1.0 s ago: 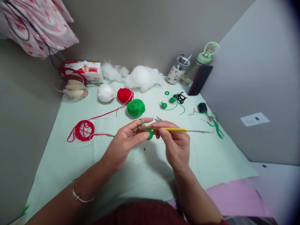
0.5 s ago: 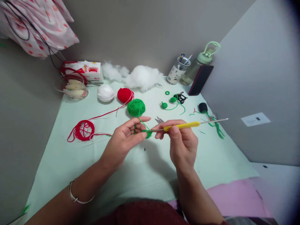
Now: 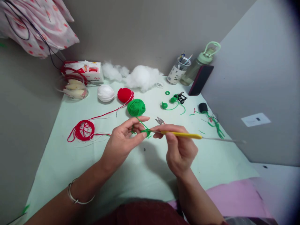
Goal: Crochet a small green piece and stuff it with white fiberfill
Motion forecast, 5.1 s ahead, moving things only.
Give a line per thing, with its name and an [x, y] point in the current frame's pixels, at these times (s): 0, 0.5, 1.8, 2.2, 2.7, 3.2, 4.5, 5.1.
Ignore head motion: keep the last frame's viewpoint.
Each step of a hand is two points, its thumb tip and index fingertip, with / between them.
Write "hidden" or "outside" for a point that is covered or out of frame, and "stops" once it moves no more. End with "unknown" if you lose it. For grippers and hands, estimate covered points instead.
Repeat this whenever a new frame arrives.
yellow-handled crochet hook: [187, 135] [185, 129] [186, 131] [179, 147] [179, 129] [188, 130] [189, 133] [186, 143]
small green crochet piece: [146, 133] [147, 132] [146, 133] [143, 131] [147, 133] [142, 129] [148, 134] [145, 132]
left hand: [148, 132]/[149, 119] [149, 127]/[150, 117] [148, 131]/[149, 118] [147, 130]/[145, 118] [149, 129]/[149, 116] [147, 124]/[149, 117] [151, 131]/[148, 116] [149, 131]/[146, 117]
right hand: [167, 131]/[158, 128] [173, 126]/[163, 126] [168, 129]/[157, 128] [156, 138]/[148, 131] [167, 126]/[158, 126] [171, 128]/[163, 125] [175, 130]/[164, 128] [164, 138]/[157, 130]

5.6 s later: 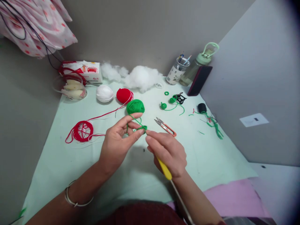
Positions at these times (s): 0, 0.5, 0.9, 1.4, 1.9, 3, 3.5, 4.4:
yellow-handled crochet hook: [164, 168] [179, 131] [178, 134] [176, 134] [175, 132] [182, 129] [174, 163] [178, 136]
small green crochet piece: [142, 129] [143, 134] [145, 135] [144, 132] [145, 132] [144, 134] [141, 132] [145, 133]
left hand: [146, 130]/[142, 116] [145, 129]/[147, 115] [150, 132]/[147, 113] [149, 130]/[147, 115] [148, 128]/[144, 113] [148, 133]/[148, 119] [144, 134]/[146, 121] [150, 133]/[148, 116]
right hand: [149, 145]/[143, 138] [167, 129]/[157, 128] [164, 131]/[156, 129] [160, 129]/[151, 127] [159, 130]/[151, 128] [168, 128]/[158, 129] [153, 146]/[146, 139] [160, 132]/[152, 129]

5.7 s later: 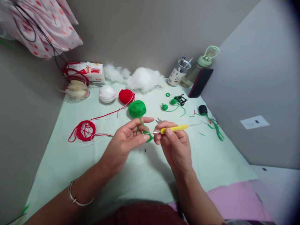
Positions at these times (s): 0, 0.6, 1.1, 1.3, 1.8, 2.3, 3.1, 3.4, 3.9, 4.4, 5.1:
yellow-handled crochet hook: [175, 129] [181, 130] [185, 132] [185, 132] [185, 132] [182, 142] [186, 140] [176, 157] [161, 161] [178, 128] [188, 137]
small green crochet piece: [149, 137] [148, 134] [147, 134] [147, 134] [147, 135] [149, 136] [144, 133] [148, 137] [147, 133] [149, 133] [144, 133]
left hand: [151, 133]/[152, 120] [152, 132]/[151, 119] [151, 130]/[148, 115] [151, 131]/[148, 115] [151, 134]/[144, 108] [153, 133]/[142, 109] [150, 133]/[142, 110] [152, 132]/[148, 115] [152, 130]/[149, 116] [150, 130]/[152, 119] [148, 133]/[151, 119]
right hand: [165, 128]/[158, 128] [169, 128]/[161, 128] [173, 129]/[164, 129] [173, 128]/[164, 130] [172, 129]/[162, 131] [163, 134]/[156, 130] [166, 136]/[155, 134] [157, 141]/[150, 135] [152, 139]/[144, 134] [166, 125]/[159, 125] [170, 133]/[160, 131]

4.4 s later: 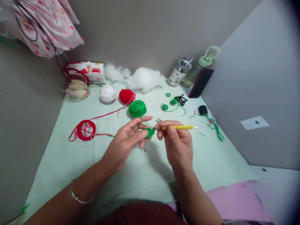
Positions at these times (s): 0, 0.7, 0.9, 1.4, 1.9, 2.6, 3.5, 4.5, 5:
yellow-handled crochet hook: [178, 128] [188, 137] [164, 165] [181, 133] [179, 132] [179, 130] [162, 163] [179, 130] [185, 132]
left hand: [151, 130]/[152, 119] [148, 133]/[151, 119] [152, 132]/[149, 115] [152, 132]/[153, 117] [153, 132]/[154, 119] [153, 131]/[154, 118] [155, 134]/[152, 117] [153, 132]/[155, 120] [149, 132]/[151, 120]
right hand: [167, 125]/[160, 125] [171, 133]/[161, 130] [151, 142]/[144, 138] [165, 129]/[156, 127] [165, 127]/[156, 126] [164, 127]/[156, 126] [154, 141]/[146, 136] [164, 127]/[156, 126] [170, 129]/[159, 129]

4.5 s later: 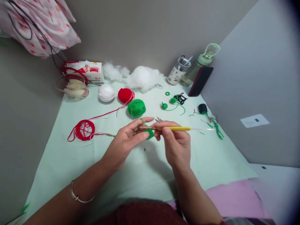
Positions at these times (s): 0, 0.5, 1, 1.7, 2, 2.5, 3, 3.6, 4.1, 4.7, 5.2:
yellow-handled crochet hook: [178, 129] [184, 131] [183, 129] [175, 130] [178, 124] [182, 146] [177, 132] [175, 131] [180, 123] [180, 150] [160, 157]
small green crochet piece: [150, 134] [144, 131] [145, 133] [148, 135] [149, 134] [145, 132] [148, 135] [148, 135] [148, 136] [147, 133] [144, 128]
right hand: [163, 126]/[155, 125] [168, 128]/[158, 128] [172, 128]/[161, 128] [164, 127]/[155, 128] [170, 121]/[161, 125] [160, 139]/[151, 133] [164, 128]/[155, 127] [162, 128]/[155, 126] [172, 122]/[161, 127] [159, 137]/[152, 132] [151, 138]/[142, 132]

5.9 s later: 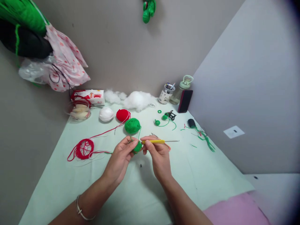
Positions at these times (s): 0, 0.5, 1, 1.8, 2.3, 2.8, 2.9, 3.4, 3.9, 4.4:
yellow-handled crochet hook: [156, 142] [148, 148] [165, 205] outside outside outside outside outside outside outside
small green crochet piece: [137, 147] [131, 158] [140, 219] outside outside outside outside outside outside outside
left hand: [140, 138]/[137, 143] [134, 150]/[129, 153] [145, 210]/[137, 205] outside outside outside outside outside outside/[158, 216] outside/[151, 224]

